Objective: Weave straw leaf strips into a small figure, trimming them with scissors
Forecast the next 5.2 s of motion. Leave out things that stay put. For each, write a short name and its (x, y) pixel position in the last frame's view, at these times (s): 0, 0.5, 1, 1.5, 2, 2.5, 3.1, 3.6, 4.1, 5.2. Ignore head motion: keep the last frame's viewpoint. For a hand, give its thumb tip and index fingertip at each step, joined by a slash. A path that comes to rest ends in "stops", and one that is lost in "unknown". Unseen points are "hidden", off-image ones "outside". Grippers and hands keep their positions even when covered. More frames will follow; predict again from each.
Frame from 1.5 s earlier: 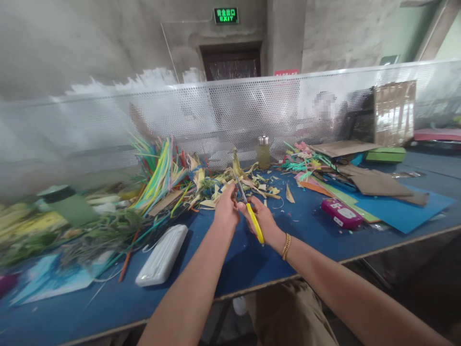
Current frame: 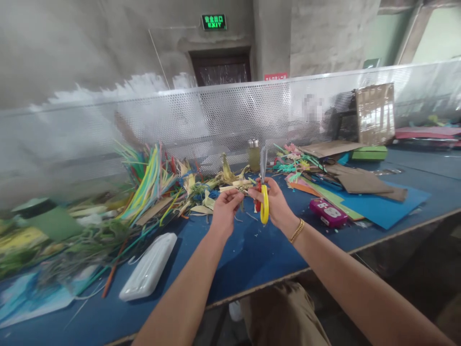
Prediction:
right hand: (251, 192)/(258, 182) (252, 193)/(259, 186) (253, 195)/(258, 189) (254, 195)/(261, 186) (253, 196)/(260, 186) (253, 196)/(261, 188) (254, 194)/(261, 190) (253, 193)/(258, 193) (252, 195)/(259, 192) (253, 196)/(261, 187)

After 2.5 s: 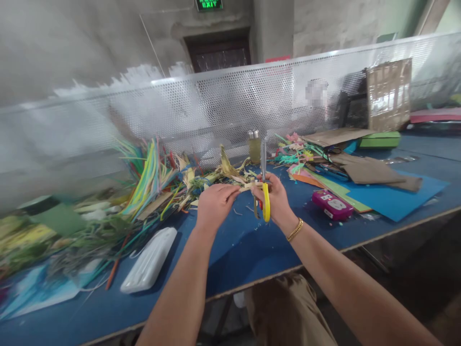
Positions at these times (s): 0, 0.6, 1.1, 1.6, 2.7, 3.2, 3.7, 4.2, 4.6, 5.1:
yellow and red scissors: (264, 186) (264, 187) (264, 188) (264, 188) (264, 187) (260, 190) (262, 188) (263, 187) (285, 184) (280, 218)
left hand: (240, 193)/(241, 190) (245, 193)/(242, 183) (239, 189)/(240, 181) (241, 194)/(239, 192) (233, 190)/(242, 187) (242, 192)/(241, 198) (238, 193)/(239, 197) (239, 194)/(238, 197) (233, 192)/(232, 196) (236, 191)/(233, 195)
right hand: (250, 190)/(259, 181) (251, 188)/(259, 183) (250, 186)/(257, 186) (249, 188)/(257, 185) (251, 189)/(259, 180) (248, 193)/(256, 182) (249, 190)/(257, 181) (249, 190)/(258, 181) (269, 183)/(273, 176) (264, 227)/(273, 229)

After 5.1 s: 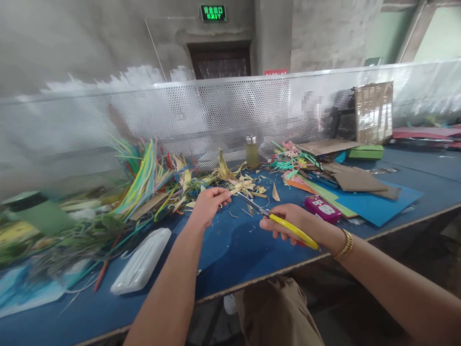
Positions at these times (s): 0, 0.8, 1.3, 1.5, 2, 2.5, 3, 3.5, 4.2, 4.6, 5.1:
yellow and red scissors: (275, 219) (264, 220) (262, 221) (261, 221) (261, 220) (281, 190) (275, 185) (270, 180) (266, 184) (280, 201) (285, 199)
small straw leaf piece: (235, 191) (237, 192) (236, 193) (236, 193) (231, 196) (238, 193) (243, 191) (248, 189) (237, 191) (228, 191) (229, 191)
left hand: (234, 193)/(230, 197) (235, 195)/(232, 199) (234, 195)/(231, 199) (234, 196)/(231, 199) (233, 198)/(229, 201) (226, 202)/(222, 201) (249, 194)/(241, 200) (250, 191)/(245, 192) (248, 196)/(242, 195) (237, 192)/(231, 191) (234, 193)/(230, 192)
right hand: (260, 228)/(268, 231) (249, 228)/(257, 229) (247, 225)/(259, 231) (246, 224)/(260, 232) (245, 224)/(260, 231) (268, 196)/(273, 188) unknown

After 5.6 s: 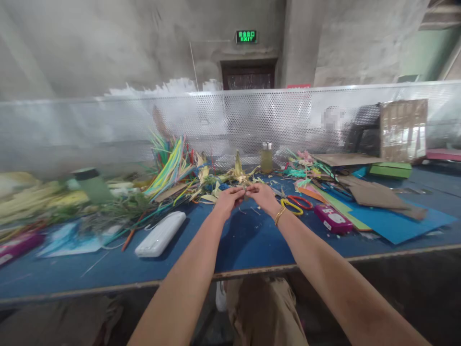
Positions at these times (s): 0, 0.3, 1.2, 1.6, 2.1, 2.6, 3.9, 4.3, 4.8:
left hand: (247, 192)/(244, 191) (248, 192)/(242, 196) (246, 191)/(244, 192) (249, 195)/(244, 197) (246, 198)/(244, 201) (248, 197)/(244, 199) (252, 197)/(246, 199) (250, 196)/(243, 196) (246, 193)/(244, 193)
right hand: (246, 194)/(246, 192) (249, 193)/(248, 193) (246, 194)/(247, 194) (246, 193)/(249, 195) (248, 198)/(251, 202) (247, 195)/(250, 199) (243, 190)/(245, 190) (246, 194)/(247, 190) (246, 193)/(250, 190)

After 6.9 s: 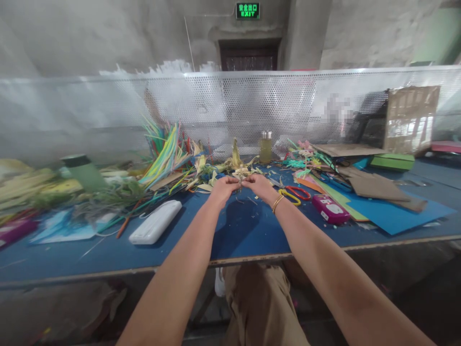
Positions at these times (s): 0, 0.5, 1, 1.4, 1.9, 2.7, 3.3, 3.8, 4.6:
right hand: (243, 184)/(243, 185) (245, 185)/(245, 189) (241, 188)/(241, 188) (251, 184)/(251, 181) (243, 179)/(242, 181) (240, 183)/(242, 183) (241, 185)/(243, 188) (243, 184)/(248, 189) (249, 176)/(252, 181)

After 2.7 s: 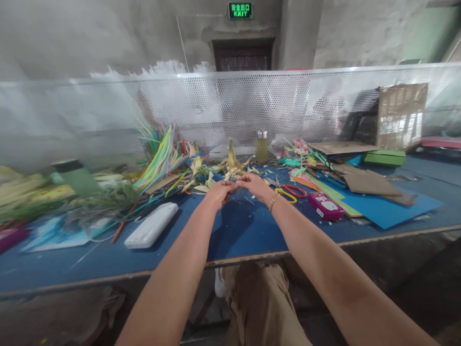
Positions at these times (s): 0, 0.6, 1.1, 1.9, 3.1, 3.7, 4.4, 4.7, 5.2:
right hand: (236, 183)/(239, 183) (237, 185)/(239, 188) (240, 184)/(244, 189) (245, 176)/(248, 181) (239, 186)/(243, 189) (239, 183)/(242, 188) (241, 180)/(243, 182) (236, 184)/(238, 187) (238, 183)/(240, 187)

